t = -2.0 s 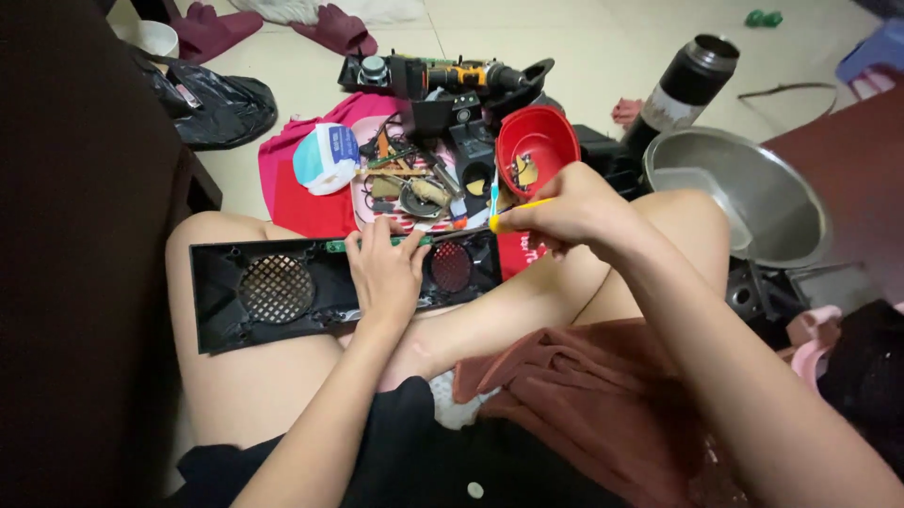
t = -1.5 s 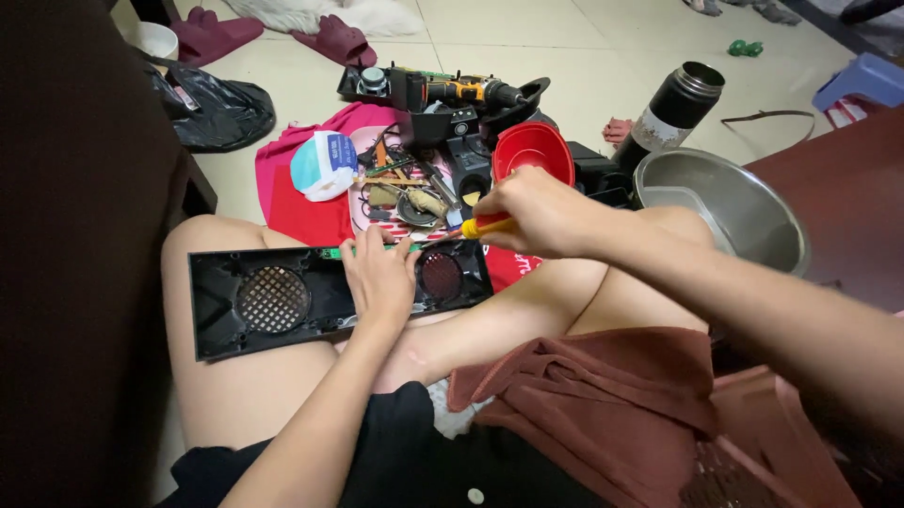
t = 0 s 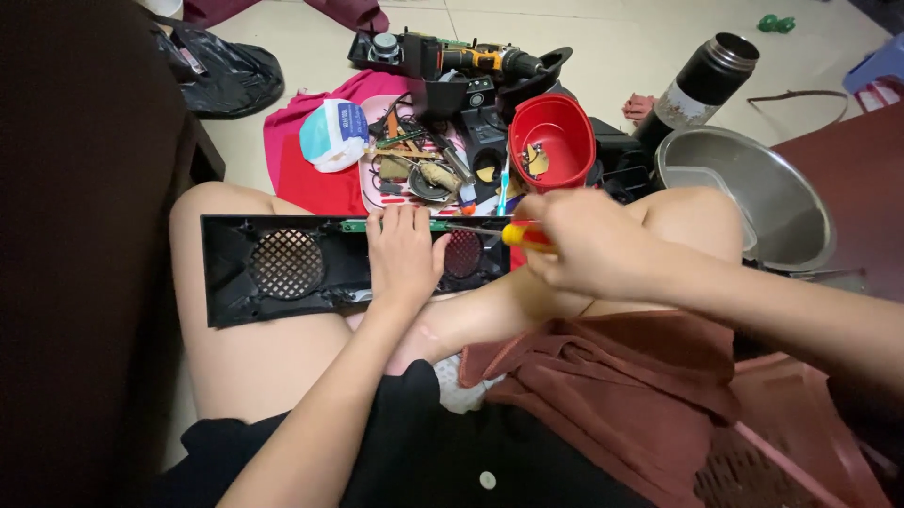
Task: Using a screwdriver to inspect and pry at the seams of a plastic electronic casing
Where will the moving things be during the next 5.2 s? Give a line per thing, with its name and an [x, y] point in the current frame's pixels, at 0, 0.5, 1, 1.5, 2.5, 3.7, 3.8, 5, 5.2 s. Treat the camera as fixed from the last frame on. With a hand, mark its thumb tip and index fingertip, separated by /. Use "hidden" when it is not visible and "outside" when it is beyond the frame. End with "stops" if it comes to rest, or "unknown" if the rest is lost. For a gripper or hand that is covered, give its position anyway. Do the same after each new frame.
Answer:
yellow and red screwdriver: [516, 234] [521, 227] [512, 246] [519, 239] [520, 241] [518, 260] [518, 252] stops
right hand: [533, 261]/[533, 226] [530, 245]/[515, 225] [539, 255]/[508, 240] [526, 251]/[520, 231] [543, 249]/[533, 248] [535, 288]/[540, 275] [532, 262]/[539, 260] [527, 254]/[536, 276] [531, 253]/[529, 261]

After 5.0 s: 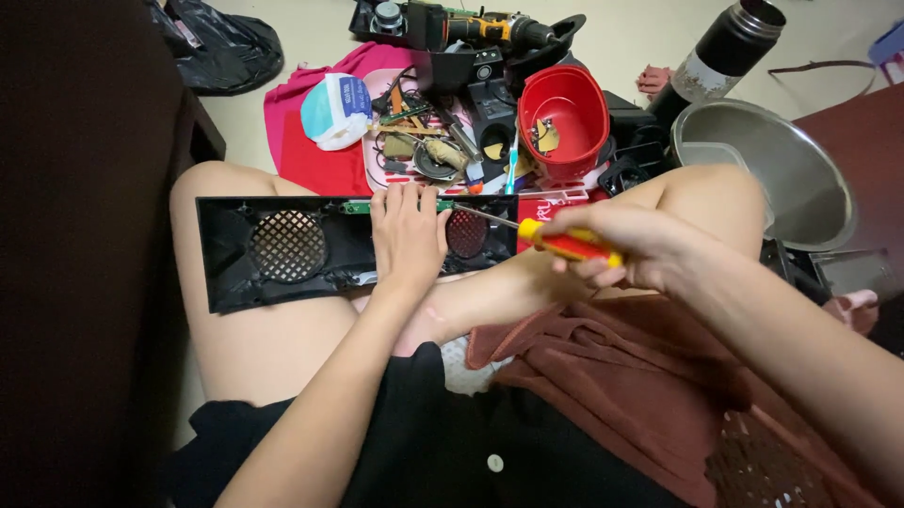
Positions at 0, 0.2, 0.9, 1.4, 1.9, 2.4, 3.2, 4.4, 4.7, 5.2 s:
yellow and red screwdriver: [533, 230] [533, 223] [545, 210] [547, 207] [536, 211] [536, 215] [523, 212] [525, 216] [532, 216] [538, 213]
right hand: [539, 227]/[547, 249] [543, 225]/[541, 234] [562, 219]/[572, 205] [572, 191]/[580, 212] [555, 230]/[541, 217] [554, 243]/[567, 220] [581, 219]/[531, 193] [568, 230]/[526, 206] [546, 222]/[556, 218] [548, 227]/[550, 216]

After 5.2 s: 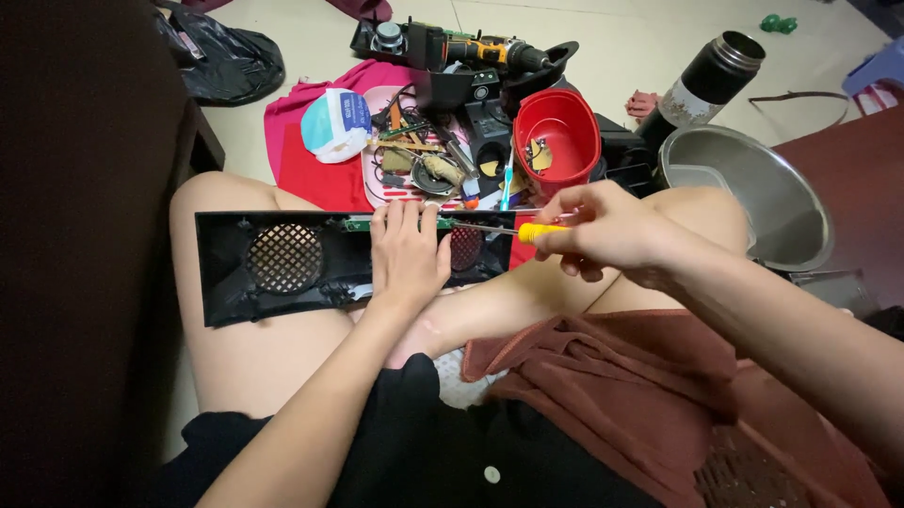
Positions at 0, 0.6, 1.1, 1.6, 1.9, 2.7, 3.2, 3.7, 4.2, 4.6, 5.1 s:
yellow and red screwdriver: [531, 233] [524, 236] [523, 228] [521, 177] [525, 156] [489, 133] [484, 167] [535, 191] [521, 191] [513, 153] [525, 164]
black plastic speaker casing panel: [356, 262] [359, 263] [361, 266] [365, 260] [363, 256] [370, 243] [407, 294] [420, 299] [417, 307] [424, 317] [424, 317]
left hand: [447, 237]/[434, 209] [444, 240]/[432, 211] [439, 245]/[427, 214] [441, 242]/[419, 214] [440, 240]/[419, 206] [424, 191]/[410, 183] [476, 259]/[464, 249] [478, 277]/[461, 257] [460, 242]/[468, 231] [489, 196]/[490, 172] [499, 238]/[504, 240]
right hand: [541, 246]/[542, 236] [529, 259]/[548, 233] [551, 247]/[550, 226] [534, 156]/[553, 140] [530, 125]/[557, 117] [471, 99]/[467, 116] [432, 158]/[451, 201] [487, 154]/[504, 208] [468, 160]/[482, 200] [471, 132]/[477, 157] [493, 145]/[486, 171]

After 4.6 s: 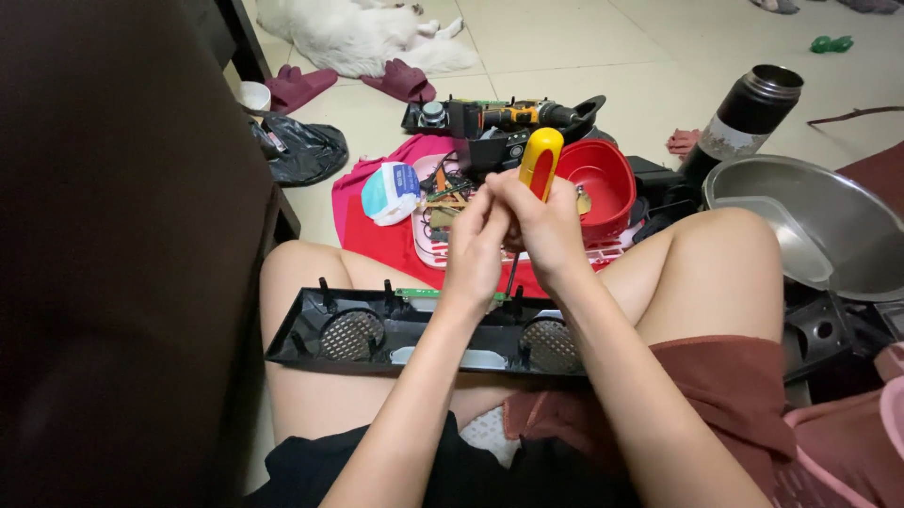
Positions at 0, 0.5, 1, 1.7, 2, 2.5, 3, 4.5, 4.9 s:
yellow and red screwdriver: [531, 190] [546, 199] [547, 216] [529, 213] [528, 222] [540, 217] [538, 219] [680, 269] [675, 264]
left hand: [513, 229]/[515, 209] [530, 267]/[536, 269] [518, 274]/[529, 278] [519, 272]/[526, 275] [513, 277]/[521, 279] [518, 280]/[521, 273] [519, 286]/[521, 279] [535, 258]/[533, 251] [599, 200]/[574, 187]
right hand: [492, 176]/[500, 196] [513, 186]/[510, 208] [510, 236]/[523, 236] [504, 241]/[513, 248] [513, 244]/[509, 248] [527, 240]/[516, 256] [513, 248]/[524, 241] [634, 275]/[639, 267] [626, 274]/[628, 264]

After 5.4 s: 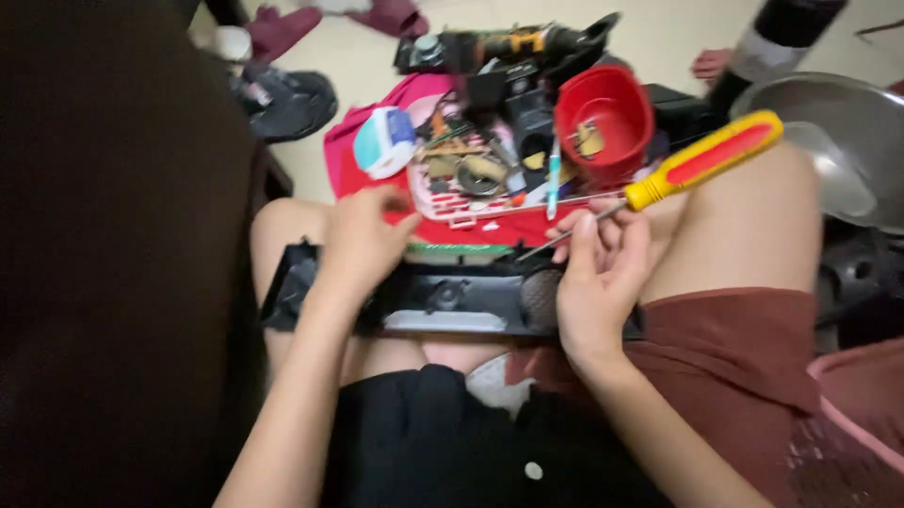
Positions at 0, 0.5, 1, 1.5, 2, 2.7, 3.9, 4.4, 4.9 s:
yellow and red screwdriver: [646, 192] [421, 140] [432, 149] [407, 168] [421, 166] [419, 172] [383, 142] [393, 132] [388, 137]
black plastic speaker casing panel: [449, 294] [422, 302] [410, 291] [415, 291] [414, 288] [415, 286] [435, 299] stops
left hand: [418, 220]/[409, 212] [344, 278]/[338, 272] [327, 271]/[330, 270] [331, 271]/[332, 273] [329, 272]/[331, 278] [328, 271]/[329, 279] [349, 197]/[361, 178] [398, 221]/[402, 212] [407, 220]/[407, 206]
right hand: [591, 216]/[598, 204] [385, 180]/[389, 166] [396, 190]/[405, 174] [375, 201]/[382, 182] [386, 199]/[400, 169] [385, 203]/[397, 178] [372, 188]/[371, 183] [383, 181]/[388, 182] [349, 75]/[404, 83]

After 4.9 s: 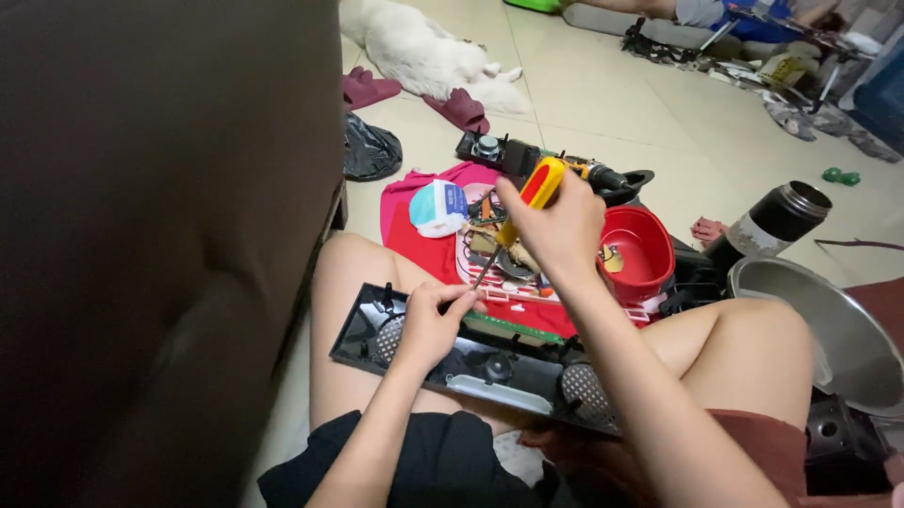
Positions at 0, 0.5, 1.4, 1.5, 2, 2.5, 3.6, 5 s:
yellow and red screwdriver: [508, 231] [498, 231] [475, 243] [477, 243] [477, 246] [527, 299] [515, 344] [488, 365]
black plastic speaker casing panel: [492, 364] [489, 371] [484, 367] [485, 364] [453, 304] [453, 326] [444, 284] [435, 335]
left hand: [478, 297]/[479, 286] [478, 302]/[479, 290] [463, 344]/[445, 322] [462, 337]/[446, 317] [421, 284]/[415, 275] [439, 291]/[430, 284] [400, 279]/[417, 249] [403, 321]/[411, 309]
right hand: [499, 183]/[532, 199] [488, 191]/[497, 207] [460, 217]/[465, 222] [466, 215]/[471, 221] [468, 220]/[475, 225] [553, 274]/[547, 299] [533, 349]/[515, 337] [499, 371]/[478, 344]

